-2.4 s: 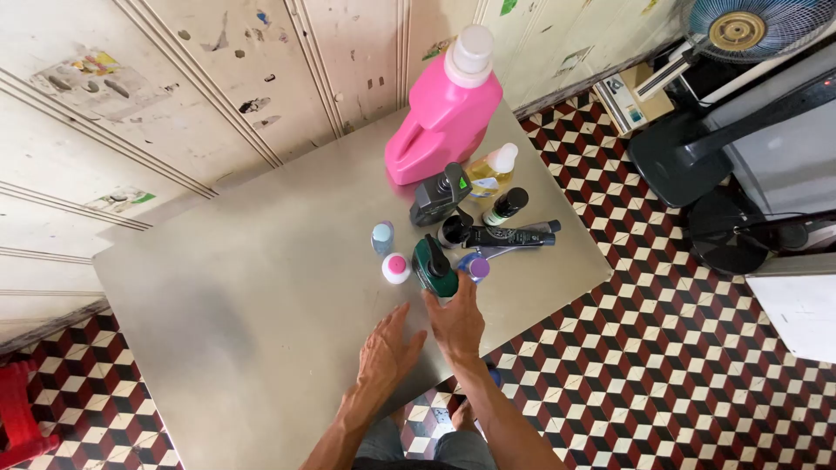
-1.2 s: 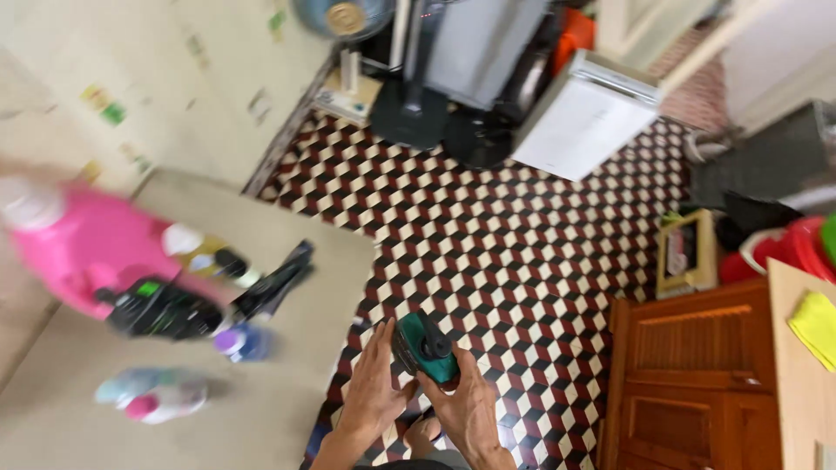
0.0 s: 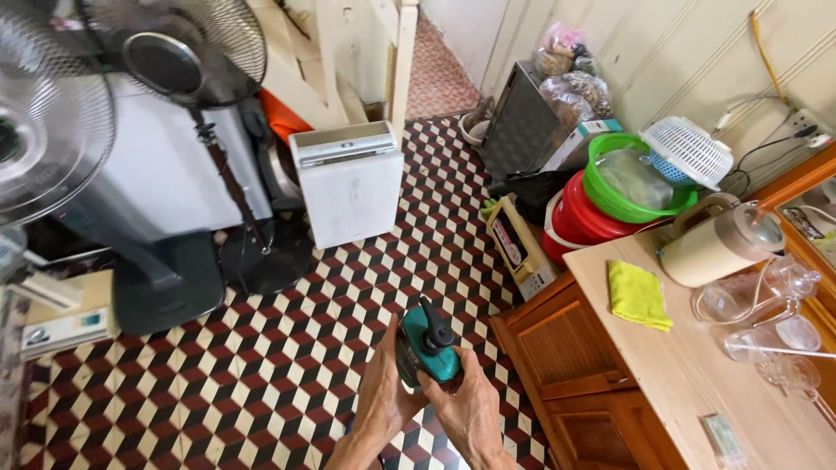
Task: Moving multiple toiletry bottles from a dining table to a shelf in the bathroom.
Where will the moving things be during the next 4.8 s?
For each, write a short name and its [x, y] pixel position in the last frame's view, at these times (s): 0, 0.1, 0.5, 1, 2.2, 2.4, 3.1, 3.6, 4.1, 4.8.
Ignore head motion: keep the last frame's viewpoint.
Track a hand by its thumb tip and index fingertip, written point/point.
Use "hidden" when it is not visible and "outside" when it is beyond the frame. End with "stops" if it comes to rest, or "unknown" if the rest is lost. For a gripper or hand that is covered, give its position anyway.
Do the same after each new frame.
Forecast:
dark green pump bottle: [427, 346] [432, 320] [460, 232] [516, 130] outside outside outside outside outside outside
left hand: [440, 391]/[391, 320] [443, 364]/[396, 293] [470, 267]/[435, 205] [526, 162]/[491, 115] outside outside outside outside outside outside
right hand: [423, 378]/[447, 351] [424, 344]/[450, 327] [454, 243]/[478, 232] [516, 136]/[533, 129] outside outside outside outside outside outside

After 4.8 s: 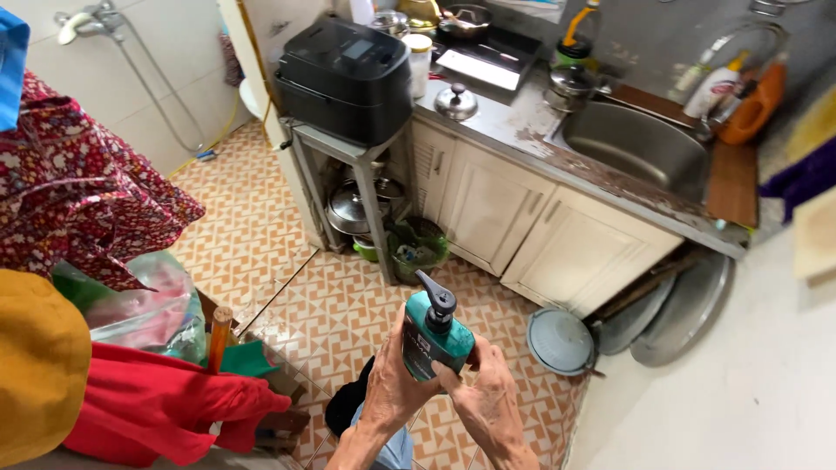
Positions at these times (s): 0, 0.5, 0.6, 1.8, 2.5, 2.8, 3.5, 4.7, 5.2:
dark green pump bottle: [435, 336] [369, 232] [342, 201] [210, 88] [135, 36] [130, 25] outside outside outside
left hand: [450, 378]/[399, 303] [395, 266]/[344, 218] [368, 231]/[315, 192] [241, 115]/[186, 99] [160, 62]/[115, 40] [153, 50]/[113, 28] [196, 21]/[184, 1] outside [304, 4]/outside
right hand: [437, 370]/[462, 337] [377, 261]/[394, 232] [353, 231]/[368, 204] [226, 108]/[231, 94] [147, 58]/[163, 50] [143, 46]/[160, 39] [186, 10]/[205, 9] outside outside

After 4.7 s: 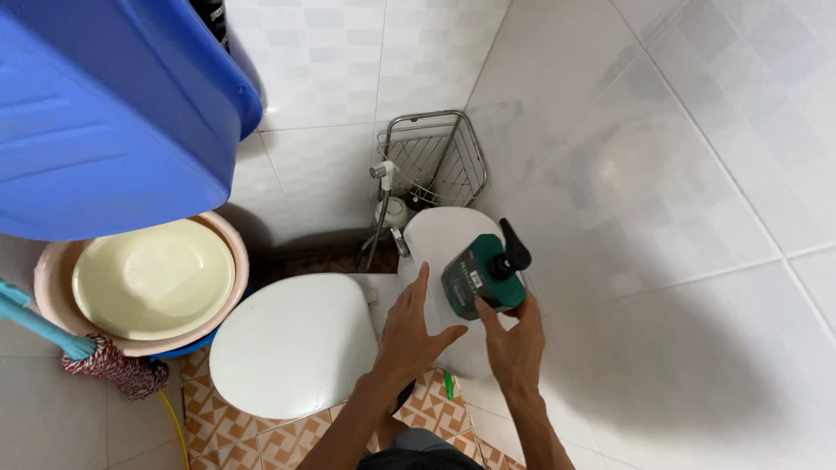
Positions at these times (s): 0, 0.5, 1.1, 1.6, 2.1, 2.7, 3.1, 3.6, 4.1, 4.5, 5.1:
dark green pump bottle: [482, 275] [506, 210] [516, 208] [495, 174] [470, 119] [463, 135] stops
left hand: [464, 331]/[420, 265] [474, 286]/[447, 235] [462, 273]/[445, 234] [461, 269]/[441, 233] [427, 255]/[405, 227] [463, 223]/[443, 189] [439, 248]/[416, 219] [424, 254]/[403, 229] [437, 316]/[429, 283] [468, 406]/[465, 364] outside
right hand: [481, 307]/[505, 295] [500, 220]/[525, 213] [508, 211]/[538, 212] [488, 178]/[514, 177] [465, 117]/[490, 113] [457, 137]/[484, 133] [455, 160]/[493, 144] [430, 227]/[458, 210] [448, 317]/[489, 313] [480, 405]/[521, 401] outside

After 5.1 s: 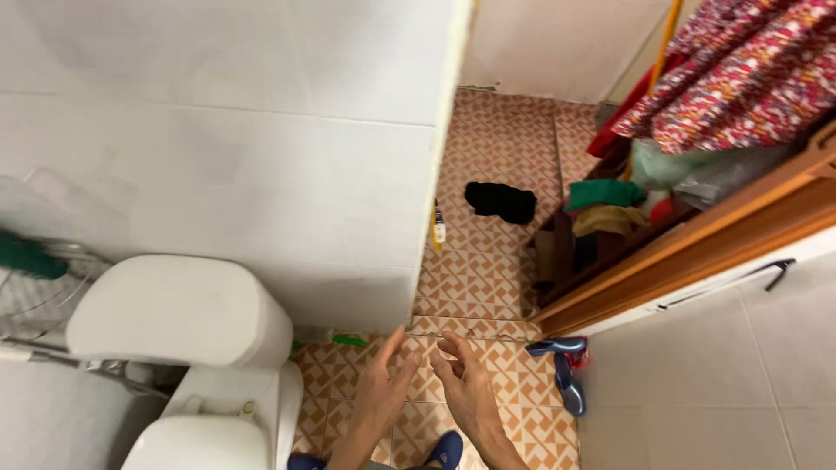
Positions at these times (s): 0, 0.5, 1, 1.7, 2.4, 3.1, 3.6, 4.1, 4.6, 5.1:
left hand: [417, 355]/[399, 328] [522, 311]/[507, 283] [541, 186]/[527, 170] [512, 104]/[493, 95] [595, 38]/[586, 28] outside outside outside outside [834, 4]/outside
right hand: [437, 357]/[444, 337] [534, 317]/[542, 303] [552, 182]/[561, 174] [524, 93]/[532, 84] [595, 55]/[610, 54] outside/[650, 19] outside/[698, 21] outside/[734, 14] outside outside

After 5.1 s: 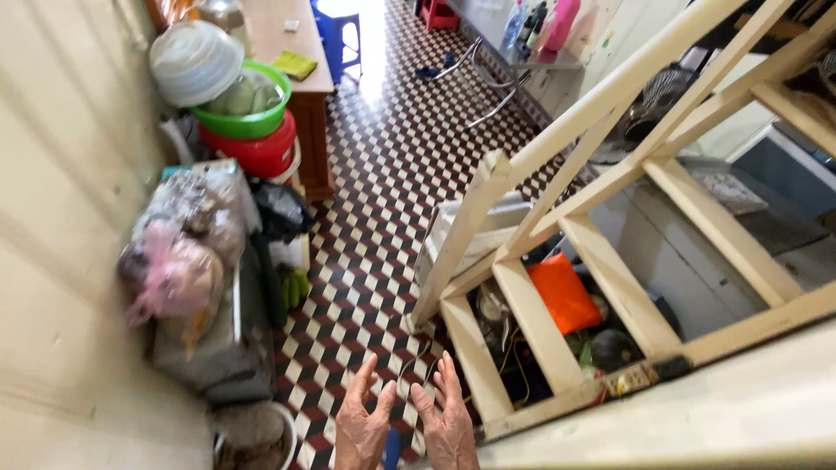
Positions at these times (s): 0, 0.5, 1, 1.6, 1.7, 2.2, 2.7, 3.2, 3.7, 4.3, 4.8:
left hand: [392, 384]/[371, 358] [419, 258]/[404, 240] [397, 153]/[390, 146] [389, 98]/[387, 95] [394, 88]/[392, 86] [425, 49]/[423, 49] [428, 21]/[427, 21] [421, 4]/[422, 6] outside outside outside
right hand: [416, 386]/[448, 354] [433, 252]/[461, 244] [411, 151]/[434, 153] [405, 92]/[424, 100] [411, 81]/[429, 91] [444, 34]/[460, 49] [440, 7]/[453, 18] outside outside outside outside

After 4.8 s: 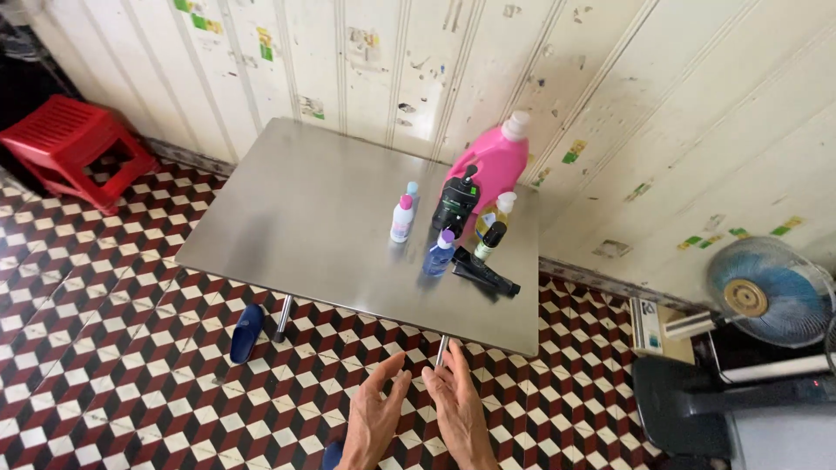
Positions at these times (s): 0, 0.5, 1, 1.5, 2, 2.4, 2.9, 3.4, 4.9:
blue bottle with purple cap: [439, 255] [439, 255] [439, 255] [438, 256] [442, 259] [497, 291] [572, 389] outside outside
left hand: [405, 374]/[400, 357] [424, 308]/[420, 297] [442, 271]/[426, 251] [447, 258]/[441, 235] [451, 257]/[446, 245] [502, 286]/[508, 265] [588, 382]/[603, 369] outside unknown
right hand: [430, 365]/[453, 342] [450, 315]/[473, 310] [455, 280]/[476, 274] [460, 256]/[483, 267] [467, 266]/[485, 283] [503, 313]/[527, 317] [553, 382]/[587, 399] outside outside

